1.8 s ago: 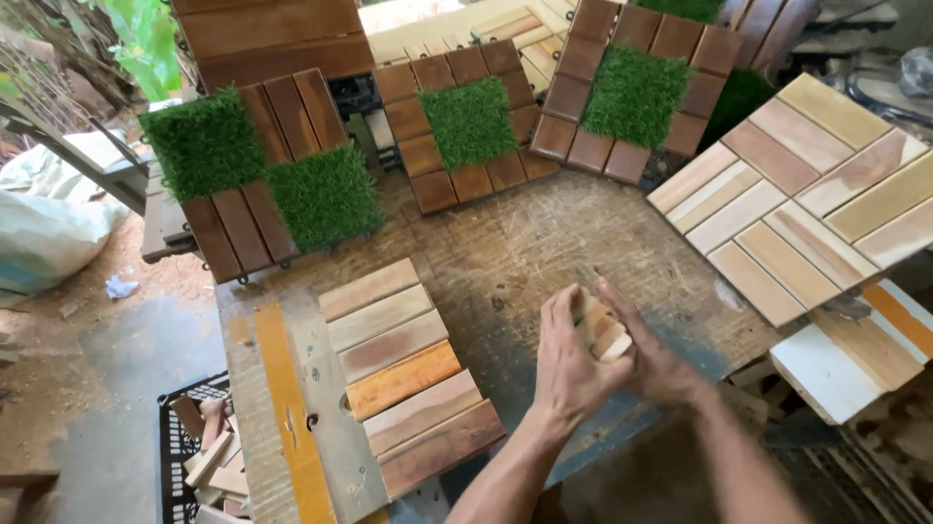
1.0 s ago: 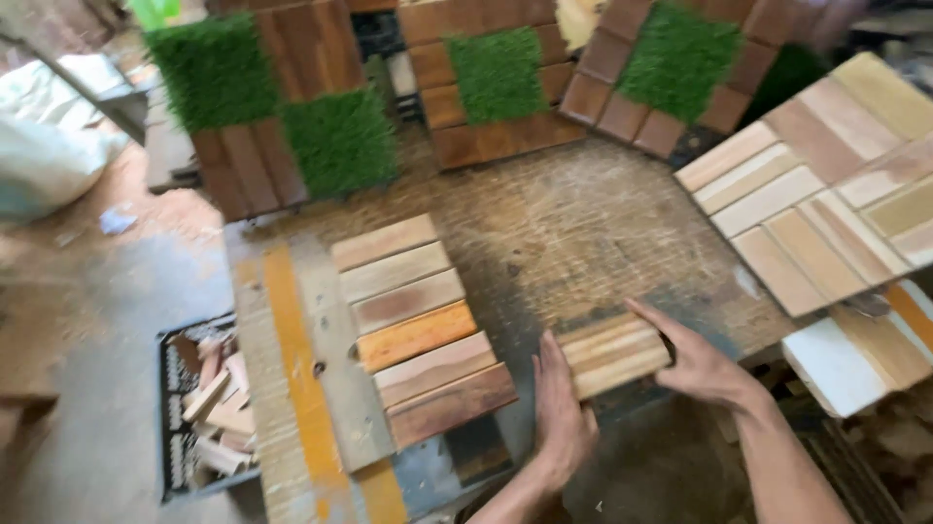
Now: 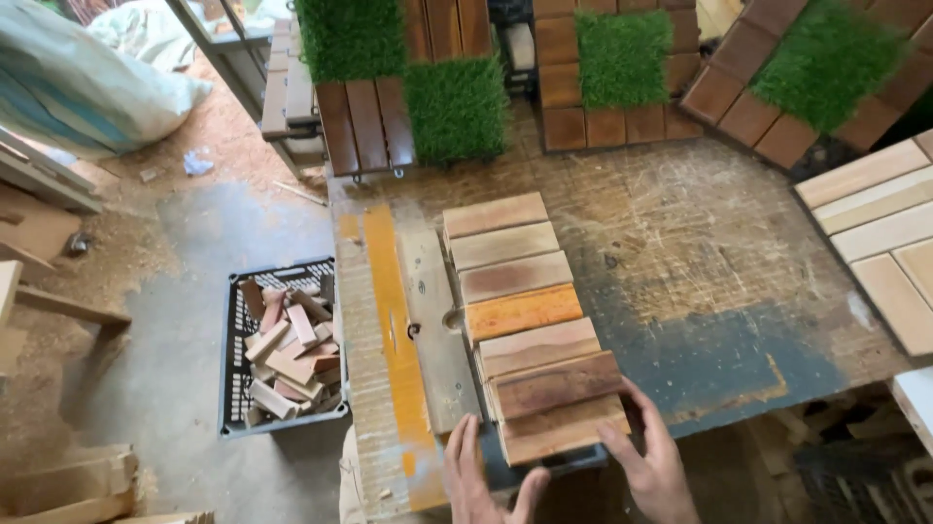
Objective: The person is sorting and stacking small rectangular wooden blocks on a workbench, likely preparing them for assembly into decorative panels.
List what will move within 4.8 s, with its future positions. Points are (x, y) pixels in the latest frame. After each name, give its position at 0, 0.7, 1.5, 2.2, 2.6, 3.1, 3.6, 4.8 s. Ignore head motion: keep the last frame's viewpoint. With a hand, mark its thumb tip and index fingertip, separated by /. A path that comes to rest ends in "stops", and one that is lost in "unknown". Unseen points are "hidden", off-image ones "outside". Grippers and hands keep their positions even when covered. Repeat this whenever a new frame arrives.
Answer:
small stack of pale wooden slats: (563, 432) (569, 435) (613, 422) (616, 423) stops
row of stacked wooden slats: (523, 309) (528, 312) (567, 304) (561, 304) (587, 303) stops
dark brown wooden slat: (557, 386) (558, 388) (604, 376) (609, 376) (609, 376) (617, 375) (619, 376) (387, 445)
left hand: (545, 466)/(472, 418) (478, 376)/(466, 316) (536, 362)/(505, 310) (470, 251)/(446, 224) (504, 245)/(487, 217) (543, 324)/(517, 277) (563, 403)/(530, 334) (339, 473)/(309, 448)
right hand: (606, 421)/(620, 381) (622, 362)/(573, 354) (660, 339)/(619, 299) (596, 202)/(544, 191) (629, 199)/(581, 179) (654, 264)/(611, 243) (693, 328)/(630, 301) (430, 462)/(443, 414)

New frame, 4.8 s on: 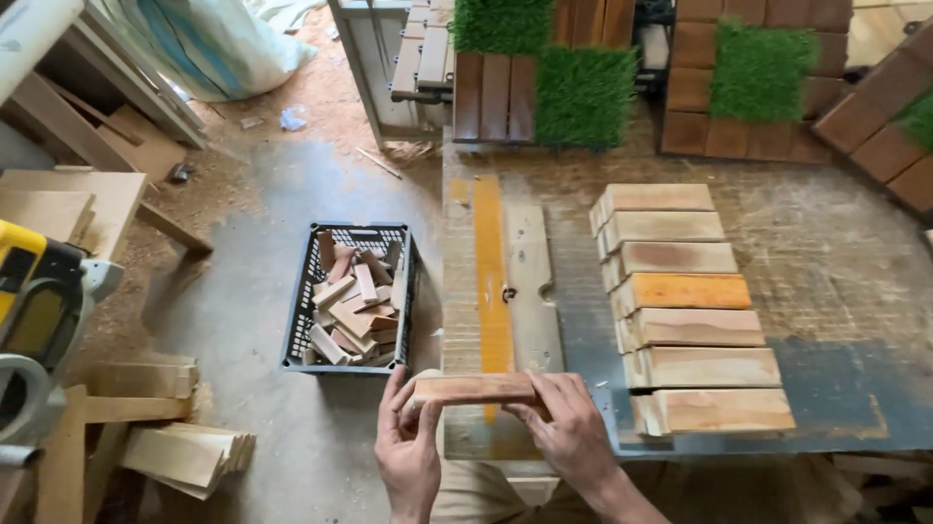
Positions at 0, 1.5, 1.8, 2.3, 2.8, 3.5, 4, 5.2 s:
dark brown wooden slat: (474, 389) (478, 294) (480, 276) (483, 220) (424, 352) (471, 367) (478, 313) (474, 274)
left hand: (432, 401)/(403, 375) (483, 308)/(484, 286) (483, 291)/(485, 268) (478, 239)/(469, 206) (410, 342)/(364, 317) (481, 382)/(477, 349) (486, 323)/(479, 299) (485, 281)/(479, 259)
right hand: (514, 411)/(530, 371) (486, 305)/(496, 284) (487, 287)/(497, 265) (490, 228)/(506, 206) (477, 372)/(493, 312) (495, 385)/(489, 347) (490, 324)/(491, 301) (486, 284)/(489, 260)

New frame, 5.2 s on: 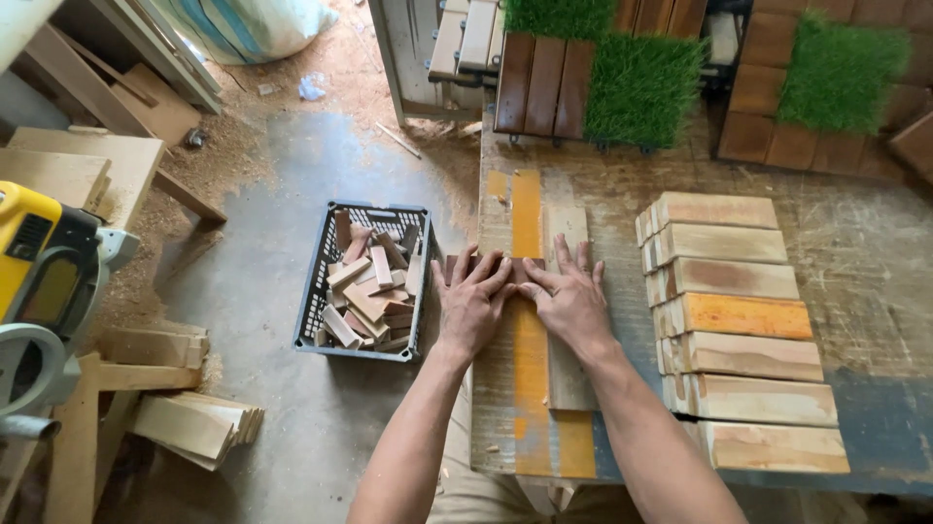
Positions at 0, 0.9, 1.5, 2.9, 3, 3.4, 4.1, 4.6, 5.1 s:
dark brown wooden slat: (499, 271) (481, 349) (464, 376) (338, 319) stops
pale yellowish wooden slat: (776, 447) (776, 447) hidden (747, 479) (711, 482) (492, 416) (500, 372) (508, 318) (510, 291)
left hand: (518, 287)/(513, 262) (412, 381)/(446, 356) (399, 458)/(406, 424) (700, 502)/(694, 452) (659, 493)/(660, 457) (449, 416)/(428, 381) (506, 394)/(495, 356) (516, 334)/(500, 305) (514, 308)/(499, 279)
right hand: (519, 289)/(523, 263) (489, 333)/(481, 320) (442, 406)/(438, 377) (810, 518)/(845, 494) (773, 514)/(792, 492) (526, 443)/(540, 391) (521, 399)/(526, 361) (517, 337)/(529, 307) (518, 311)/(528, 281)

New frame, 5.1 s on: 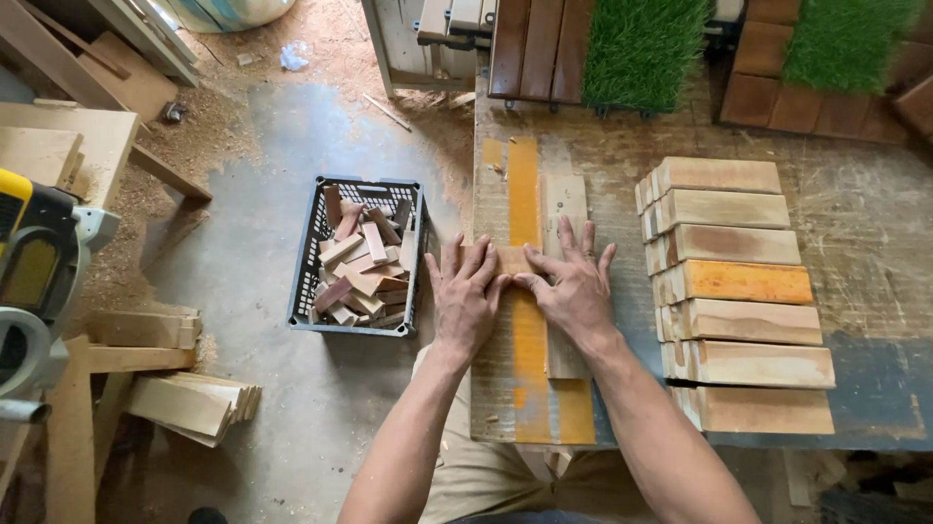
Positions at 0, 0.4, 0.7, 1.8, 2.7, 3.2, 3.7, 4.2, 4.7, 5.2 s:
pale yellowish wooden slat: (507, 261) (506, 212) (508, 192) (482, 348) (508, 278) (507, 244) (512, 205) (523, 314) (433, 280) (329, 293)
left hand: (511, 278)/(496, 248) (507, 230)/(498, 202) (501, 205)/(497, 181) (490, 357)/(429, 332) (512, 290)/(500, 253) (508, 257)/(498, 221) (507, 210)/(518, 210) (460, 326)/(489, 314) (394, 327)/(389, 302) (400, 342)/(393, 333)
right hand: (516, 281)/(525, 250) (515, 229)/(524, 200) (518, 212)/(529, 177) (518, 369)/(521, 322) (516, 291)/(520, 255) (516, 255)/(518, 221) (518, 220)/(521, 181) (569, 309)/(571, 301) (516, 302)/(520, 261) (656, 406)/(657, 362)

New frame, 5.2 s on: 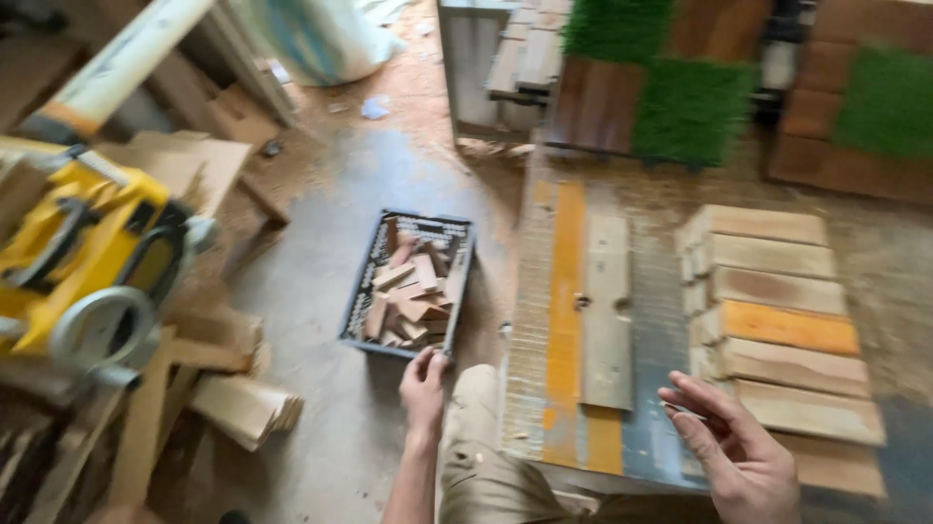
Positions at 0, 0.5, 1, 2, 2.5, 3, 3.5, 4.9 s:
pinkish tan wooden slat: (831, 467) (831, 467) (670, 440) (526, 366) (536, 301) (539, 268) (549, 236) (541, 372)
left hand: (439, 357)/(433, 349) (724, 494)/(710, 410) (633, 463)/(605, 412) (526, 386)/(521, 352) (536, 317)/(527, 293) (537, 282)/(527, 259) (530, 256)/(537, 234) (541, 393)/(531, 361)
right hand: (676, 425)/(679, 383) (826, 486)/(872, 452) (698, 481)/(717, 466) (549, 394)/(552, 349) (550, 321)/(556, 292) (549, 285)/(555, 260) (552, 269)/(570, 226) (555, 395)/(558, 352)

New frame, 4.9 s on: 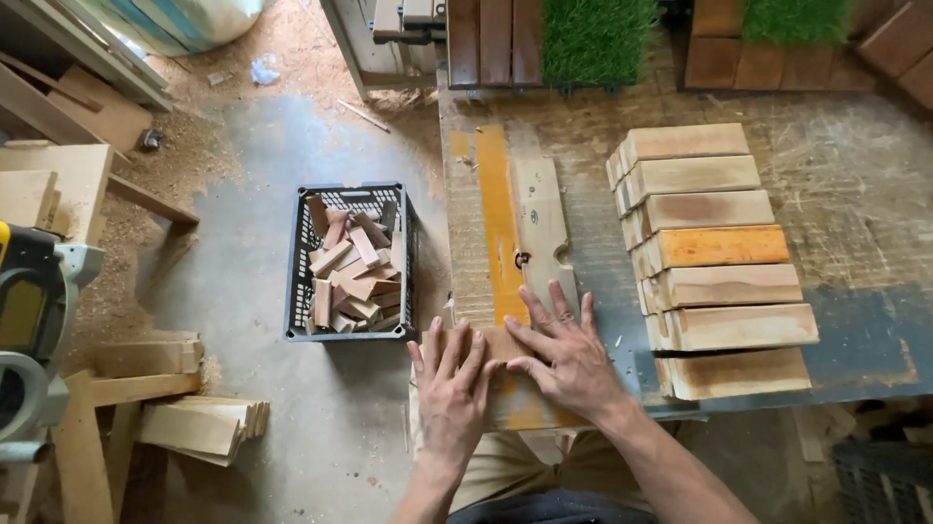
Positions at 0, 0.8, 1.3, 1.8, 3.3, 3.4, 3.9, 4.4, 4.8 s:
pinkish tan wooden slat: (493, 345) (493, 262) (485, 203) (439, 381) (449, 361) (450, 362) (440, 363) (345, 287) (345, 287)
left hand: (497, 365)/(481, 334) (495, 271)/(476, 247) (479, 225)/(470, 202) (335, 416)/(371, 390) (385, 423)/(341, 387) (370, 422)/(342, 389) (364, 416)/(361, 393) (374, 357)/(350, 354) (465, 407)/(453, 391)
right hand: (512, 363)/(507, 318) (498, 277)/(496, 236) (492, 219)/(495, 184) (433, 363)/(421, 348) (422, 410)/(412, 379) (428, 400)/(412, 380) (429, 383)/(418, 358) (432, 383)/(421, 357) (527, 408)/(516, 393)

